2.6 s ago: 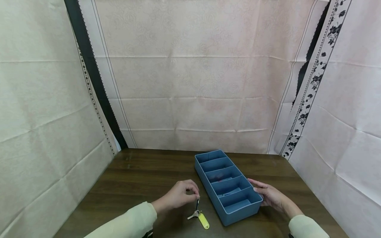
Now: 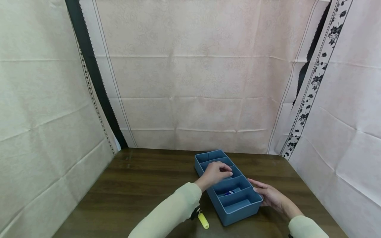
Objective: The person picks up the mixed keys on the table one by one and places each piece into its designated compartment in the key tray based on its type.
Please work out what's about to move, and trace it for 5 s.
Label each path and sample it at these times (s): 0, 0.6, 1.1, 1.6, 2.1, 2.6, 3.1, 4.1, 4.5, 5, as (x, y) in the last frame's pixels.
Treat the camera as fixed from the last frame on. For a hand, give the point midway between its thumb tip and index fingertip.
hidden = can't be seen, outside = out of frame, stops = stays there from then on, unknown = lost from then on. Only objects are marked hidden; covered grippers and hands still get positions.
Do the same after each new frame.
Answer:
key with yellow tag: (202, 219) (202, 219) (202, 219) (202, 219) (202, 219) (202, 219) (202, 219) (201, 219) (201, 218) (202, 211)
left hand: (231, 173) (221, 170) (211, 173) (205, 184) (203, 199) (200, 210) (200, 212) (199, 213) (200, 211) (201, 203)

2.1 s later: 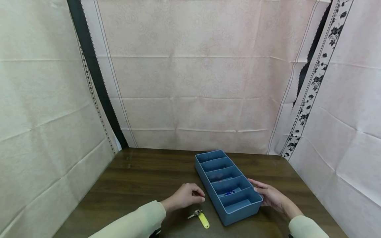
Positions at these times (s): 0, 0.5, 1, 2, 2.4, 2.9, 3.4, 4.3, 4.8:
key with yellow tag: (202, 218) (202, 218) (202, 218) (201, 219) (201, 218) (203, 211) (203, 201) (206, 191) (212, 187)
left hand: (203, 198) (201, 210) (200, 212) (200, 213) (200, 211) (202, 203) (202, 195) (205, 186) (210, 181)

